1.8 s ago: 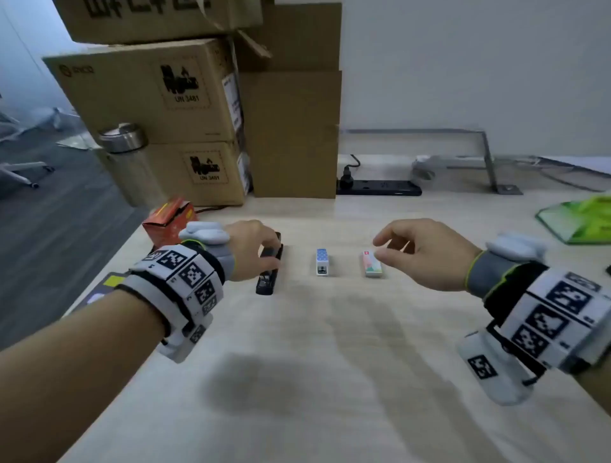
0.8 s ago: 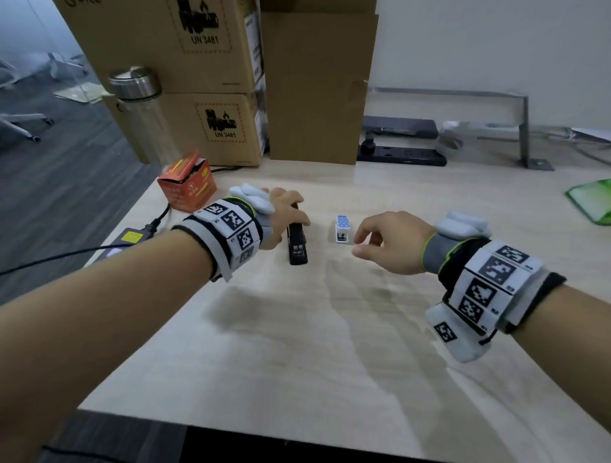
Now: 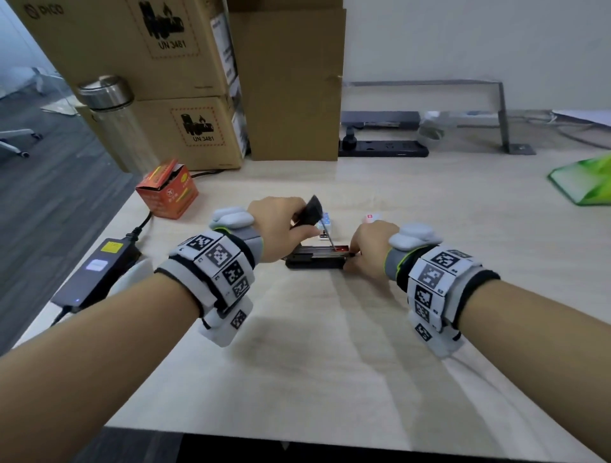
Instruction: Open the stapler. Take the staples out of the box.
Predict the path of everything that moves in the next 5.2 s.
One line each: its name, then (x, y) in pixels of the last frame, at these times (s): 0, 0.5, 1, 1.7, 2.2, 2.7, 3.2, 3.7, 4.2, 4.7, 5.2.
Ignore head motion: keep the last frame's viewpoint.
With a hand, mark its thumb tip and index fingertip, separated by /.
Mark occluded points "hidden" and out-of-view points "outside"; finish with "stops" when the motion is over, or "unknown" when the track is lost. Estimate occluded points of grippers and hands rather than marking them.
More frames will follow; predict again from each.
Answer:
black stapler: (317, 253) (297, 253) (302, 255) (321, 254) (283, 257) stops
pink staple box: (370, 221) (370, 221) (370, 221) (376, 225) (362, 231) (313, 252) (320, 250) (320, 248) (314, 259) (307, 275) (300, 291)
left hand: (318, 225)/(301, 222) (248, 228)/(249, 226) (269, 210)/(257, 195) (315, 253)/(318, 247) (349, 230)/(343, 229) (323, 268)/(321, 241) (321, 255)/(322, 241) (324, 260)/(320, 228) (319, 269)/(321, 243) (313, 290)/(309, 267) (298, 296)/(302, 276)
right hand: (341, 265)/(357, 261) (344, 267)/(360, 262) (344, 266)/(365, 264) (373, 244)/(381, 218) (345, 241)/(364, 236) (315, 270)/(325, 249) (319, 275)/(338, 268) (323, 262)/(330, 247) (315, 271)/(323, 256) (312, 288)/(320, 267) (314, 286)/(319, 277)

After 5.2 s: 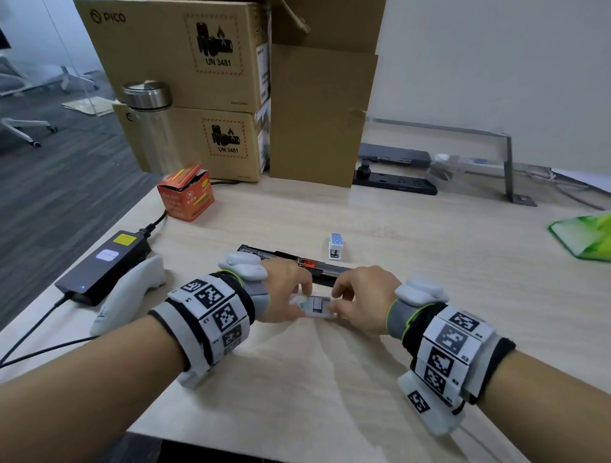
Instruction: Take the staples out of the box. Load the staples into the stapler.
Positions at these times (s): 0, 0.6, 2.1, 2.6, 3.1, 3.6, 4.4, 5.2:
black stapler: (303, 264) (303, 264) (303, 264) (310, 264) (305, 267) (324, 276) stops
left hand: (307, 311)/(312, 292) (310, 309)/(313, 304) (316, 243)/(316, 236) (307, 267)/(308, 263) (305, 270)/(308, 265) (305, 273)/(309, 257) (305, 319)/(306, 297) (337, 265)/(336, 250)
right hand: (324, 302)/(329, 294) (318, 306)/(330, 306) (329, 248)/(340, 259) (321, 262)/(324, 264) (319, 282)/(328, 269) (333, 279)/(331, 279) (320, 307)/(317, 308) (335, 245)/(337, 264)

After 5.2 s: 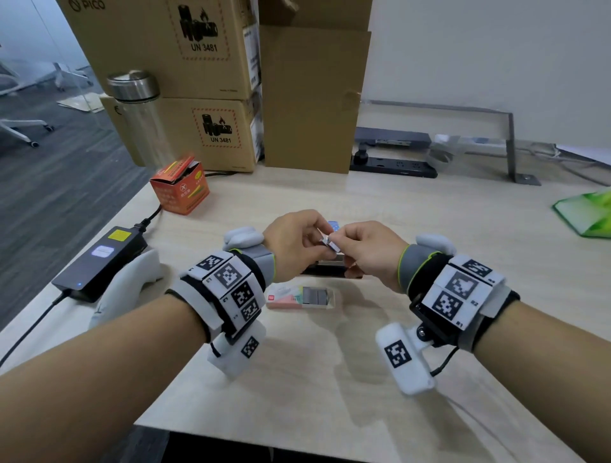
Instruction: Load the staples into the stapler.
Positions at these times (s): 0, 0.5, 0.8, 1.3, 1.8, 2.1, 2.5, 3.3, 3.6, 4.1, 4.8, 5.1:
strip of staples: (331, 244) (330, 253) (332, 239) (323, 257) (322, 257) (324, 258) stops
short piece of staple strip: hidden hidden (366, 318) (366, 318) (366, 318) (366, 318) (366, 318) (355, 265) (351, 261) (346, 255) (339, 246) (343, 251)
left hand: (332, 253)/(330, 239) (323, 238)/(320, 249) (331, 232)/(327, 243) (313, 260)/(315, 246) (311, 260)/(314, 256) (311, 260)/(314, 254) (310, 263)/(314, 255) (328, 262)/(330, 245) (328, 261)/(328, 258) (328, 260)/(329, 259) (343, 243)/(341, 229) (336, 251)/(339, 242)
right hand: (329, 233)/(332, 252) (342, 258)/(350, 273) (326, 243)/(329, 236) (330, 254)/(334, 253) (328, 259)/(332, 256) (331, 265)/(340, 255) (348, 275)/(348, 272) (350, 264)/(354, 262) (342, 261)/(346, 256) (341, 272)/(347, 267) (334, 245)/(344, 246) (345, 256)/(348, 251)

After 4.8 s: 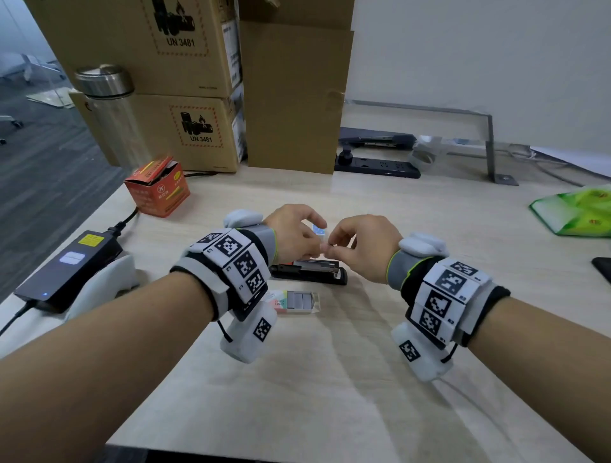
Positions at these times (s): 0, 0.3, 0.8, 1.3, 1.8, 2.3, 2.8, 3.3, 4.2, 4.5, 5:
black stapler: (305, 272) (305, 272) (305, 272) (305, 272) (305, 272) (305, 272) (284, 273) (308, 269) (324, 242) (281, 221) (275, 209)
short piece of staple strip: (324, 248) (328, 253) (328, 263) (326, 263) (325, 264) hidden hidden hidden hidden hidden hidden
left hand: (328, 245)/(326, 231) (321, 253)/(324, 244) (312, 266)/(316, 264) (311, 266)/(315, 264) (312, 266)/(315, 263) (284, 258)/(288, 240) (229, 268)/(233, 258) (323, 260)/(322, 250) (301, 234)/(312, 228) (256, 204)/(279, 209) (251, 214)/(291, 207)
right hand: (319, 247)/(329, 248) (330, 258)/(334, 253) (333, 267)/(333, 261) (334, 270)/(333, 264) (333, 273)/(335, 269) (337, 275)/(341, 257) (337, 282)/(339, 269) (337, 286)/(347, 274) (343, 283)/(363, 287) (343, 291)/(365, 284) (342, 290)/(364, 283)

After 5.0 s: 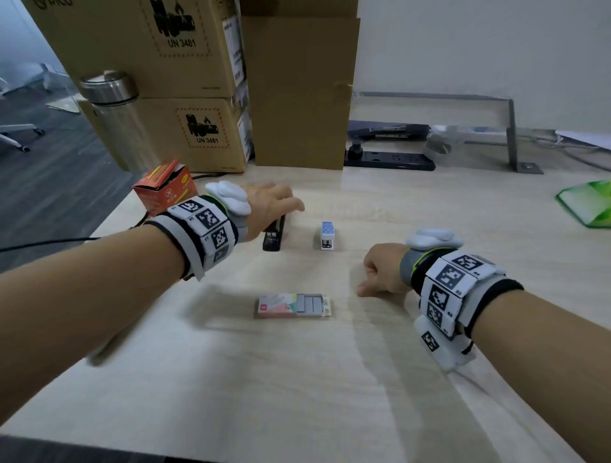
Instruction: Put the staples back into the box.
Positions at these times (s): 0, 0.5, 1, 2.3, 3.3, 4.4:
small blue and white stapler: (327, 236) (327, 236) (327, 236) (361, 234) (335, 244) (325, 253)
pink staple box: (293, 305) (293, 305) (312, 290) (314, 287) stops
left hand: (259, 216)/(299, 206) (294, 318)/(296, 284) (306, 299)/(306, 283) (365, 242)/(362, 230) (330, 236)/(325, 231) (315, 303)/(315, 272)
right hand: (354, 291)/(377, 284) (350, 289)/(372, 282) (326, 252)/(347, 253) (363, 243)/(374, 242) (358, 258)/(355, 258) (338, 279)/(338, 279)

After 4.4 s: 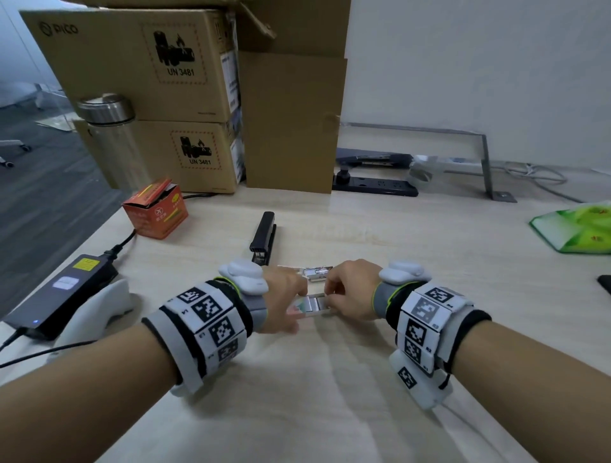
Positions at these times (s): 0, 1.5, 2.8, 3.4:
left hand: (302, 324)/(303, 293) (321, 281)/(317, 261) (298, 270)/(300, 260) (299, 268)/(301, 260)
right hand: (325, 299)/(325, 300) (325, 266)/(332, 272) (327, 280)/(329, 271) (331, 282)/(322, 278)

